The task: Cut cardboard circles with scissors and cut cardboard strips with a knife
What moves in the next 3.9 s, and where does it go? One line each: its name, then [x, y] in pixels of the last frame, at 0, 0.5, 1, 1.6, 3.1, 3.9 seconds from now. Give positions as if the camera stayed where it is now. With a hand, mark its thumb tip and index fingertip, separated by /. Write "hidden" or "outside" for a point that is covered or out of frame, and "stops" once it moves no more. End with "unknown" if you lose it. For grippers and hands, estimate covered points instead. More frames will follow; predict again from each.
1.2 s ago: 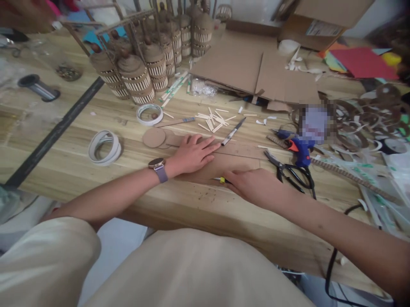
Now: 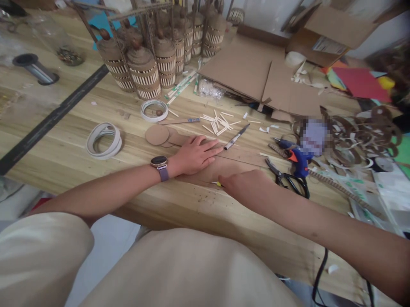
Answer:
yellow utility knife: [218, 184] [258, 194] [270, 199] [276, 202] [197, 177] [201, 179]
right hand: [240, 182]/[229, 187] [276, 195]/[261, 191] [277, 198]/[273, 199] [282, 203]/[276, 200] [208, 176]/[205, 176] [220, 179]/[210, 183]

